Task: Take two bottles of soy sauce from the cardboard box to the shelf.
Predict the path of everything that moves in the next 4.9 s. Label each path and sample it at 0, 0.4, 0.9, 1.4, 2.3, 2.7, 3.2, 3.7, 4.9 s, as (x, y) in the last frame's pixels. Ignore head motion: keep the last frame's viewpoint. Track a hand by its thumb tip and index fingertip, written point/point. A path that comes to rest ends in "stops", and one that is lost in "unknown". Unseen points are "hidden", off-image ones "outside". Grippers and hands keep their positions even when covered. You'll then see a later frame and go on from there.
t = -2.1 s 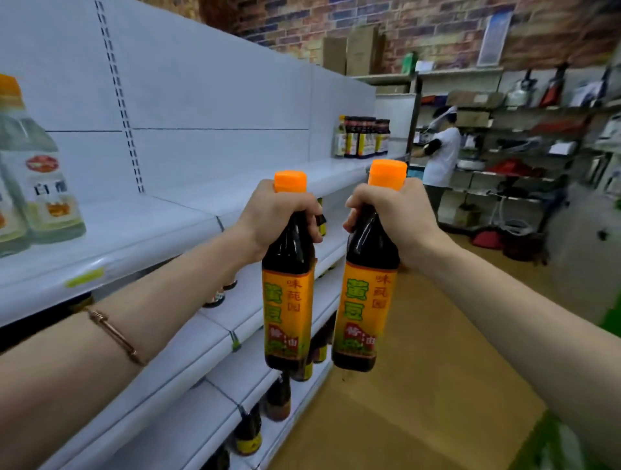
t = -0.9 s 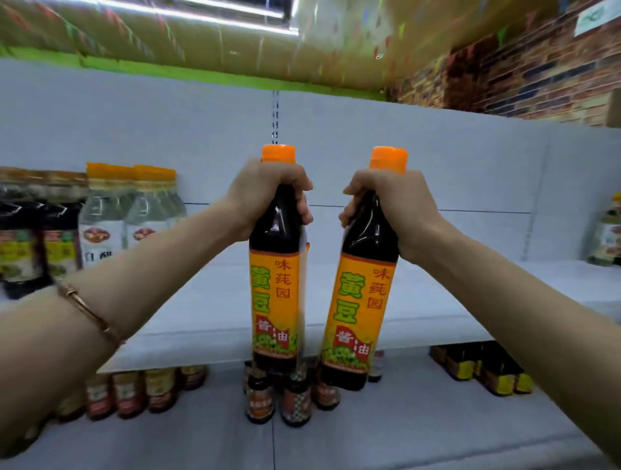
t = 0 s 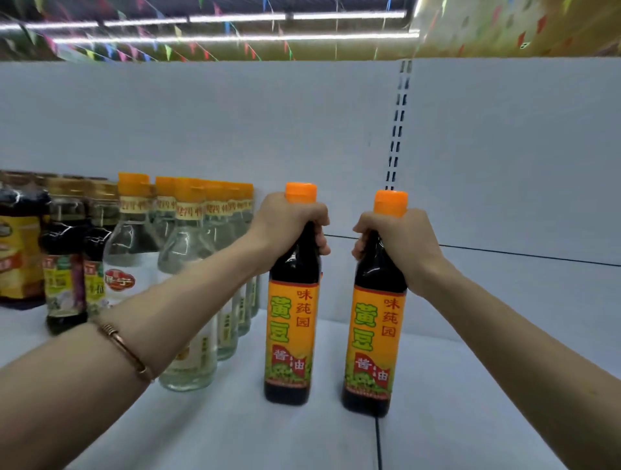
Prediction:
orange-capped soy sauce bottle: (293, 298) (301, 285) (298, 286) (293, 281) (289, 264) (289, 260) (290, 259) (296, 259) hidden
orange-capped soy sauce bottle: (378, 306) (365, 287) (359, 286) (359, 283) (335, 269) (331, 265) (336, 263) (337, 263) hidden
left hand: (323, 224)/(319, 227) (329, 214)/(322, 221) (335, 292)/(297, 241) (322, 310)/(289, 267) (308, 295)/(284, 275) (308, 291)/(283, 272) (308, 289)/(283, 272) (315, 290)/(289, 272) unknown
right hand: (357, 228)/(363, 236) (349, 222)/(352, 232) (337, 244)/(355, 255) (341, 307)/(366, 285) (322, 299)/(344, 276) (314, 295)/(341, 274) (321, 294)/(346, 271) (323, 296)/(346, 280) unknown

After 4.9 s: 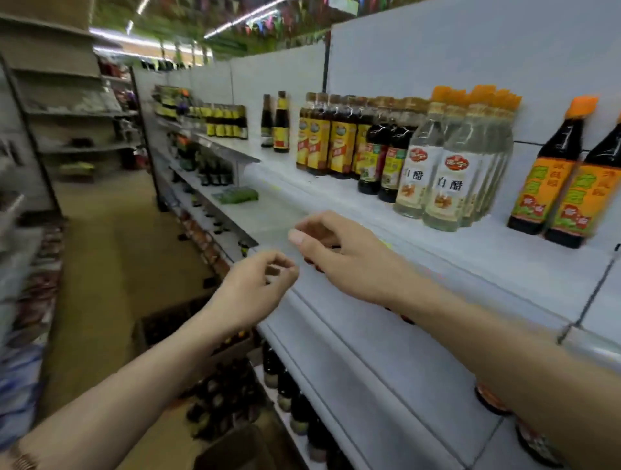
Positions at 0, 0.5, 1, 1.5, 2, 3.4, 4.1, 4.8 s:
orange-capped soy sauce bottle: hidden (206, 333) (206, 333) (206, 333) (206, 333) (208, 344) (206, 339) (209, 280)
orange-capped soy sauce bottle: hidden (225, 344) (225, 344) (225, 344) (225, 344) (225, 344) (219, 343) (216, 277)
left hand: (298, 263)/(300, 267) (103, 277)/(109, 278) (123, 247)/(126, 247) (169, 240)/(171, 241) (192, 266)/(195, 268) (204, 346)/(212, 341) (208, 340)/(210, 336) (220, 269)/(216, 275)
right hand: (291, 228)/(291, 230) (103, 234)/(109, 237) (120, 216)/(127, 218) (172, 215)/(179, 217) (202, 252)/(211, 255) (218, 345)/(227, 342) (211, 343)/(217, 341) (217, 270)/(221, 276)

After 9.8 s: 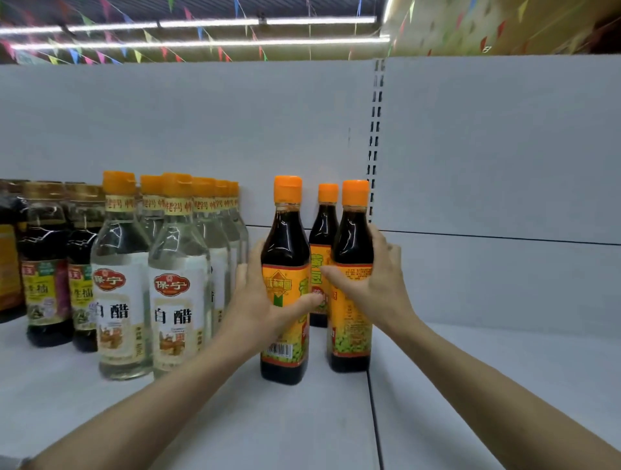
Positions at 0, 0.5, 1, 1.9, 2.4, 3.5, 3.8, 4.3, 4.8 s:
orange-capped soy sauce bottle: (286, 281) (279, 276) (272, 272) (280, 263) (279, 263) outside hidden hidden hidden
orange-capped soy sauce bottle: (352, 277) (336, 273) (329, 271) (324, 265) (324, 265) outside hidden hidden hidden
left hand: (322, 297)/(277, 232) (293, 286)/(277, 248) (292, 312)/(278, 283) (290, 300)/(273, 272) (291, 300)/(265, 268) unknown
right hand: (323, 267)/(355, 221) (333, 272)/(345, 239) (323, 290)/(335, 247) (319, 285)/(331, 251) (317, 285)/(332, 257) unknown

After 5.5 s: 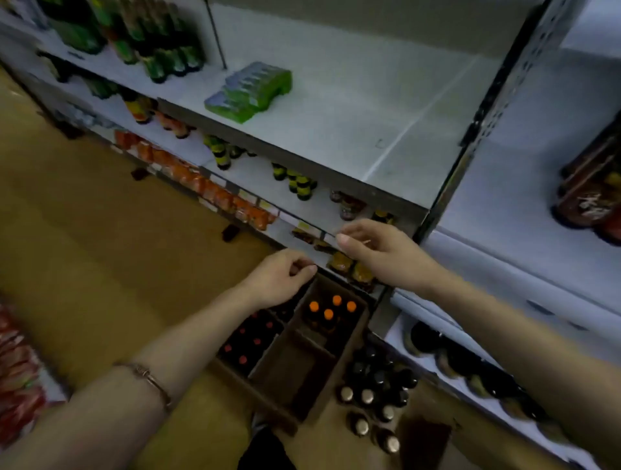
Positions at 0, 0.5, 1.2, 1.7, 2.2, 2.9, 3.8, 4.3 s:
orange-capped soy sauce bottle: (312, 312) (312, 312) (312, 312) (311, 312) (311, 319) (314, 294) (351, 214) hidden
orange-capped soy sauce bottle: (327, 321) (327, 321) (327, 321) (328, 324) (334, 329) (352, 302) (496, 246) hidden
left hand: (316, 265)/(315, 265) (313, 278)/(319, 272) (311, 317)/(320, 299) (316, 321)/(317, 311) (317, 324)/(317, 319) (327, 288)/(325, 287) (430, 209)/(408, 214) unknown
right hand: (337, 235)/(332, 234) (330, 269)/(333, 267) (324, 313)/(333, 303) (318, 327)/(324, 316) (324, 327)/(330, 324) (342, 291)/(344, 294) (501, 142)/(506, 178) unknown

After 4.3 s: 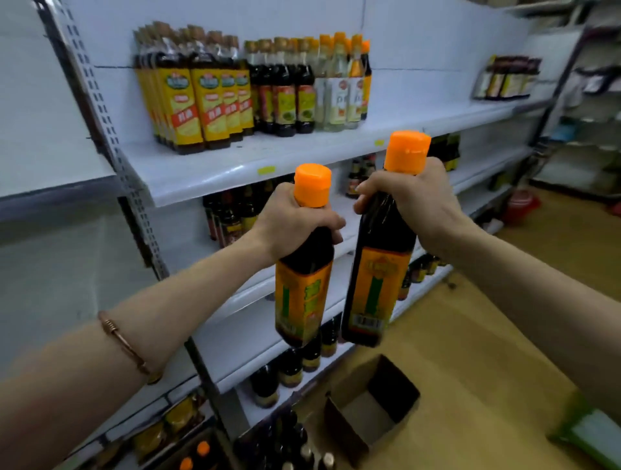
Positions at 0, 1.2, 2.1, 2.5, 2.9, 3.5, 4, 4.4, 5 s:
orange-capped soy sauce bottle: (305, 262) (552, 170) (523, 110) (492, 94) (436, 72) (386, 82) (370, 87) (372, 84) (379, 82)
orange-capped soy sauce bottle: (384, 244) (615, 164) (563, 96) (519, 82) (469, 69) (404, 79) (391, 80) (391, 81) (398, 80)
left hand: (342, 220)/(334, 228) (571, 151)/(565, 158) (530, 94)/(531, 97) (490, 71)/(494, 75) (450, 42)/(452, 46) (385, 59)/(386, 64) (373, 53)/(374, 52) (377, 50)/(373, 54) (379, 90)/(361, 67)
right hand: (355, 180)/(367, 197) (593, 128)/(594, 139) (549, 72)/(553, 78) (503, 57)/(507, 61) (460, 39)/(465, 41) (384, 58)/(389, 61) (376, 52)/(380, 61) (381, 49)/(379, 60) (386, 91)/(376, 67)

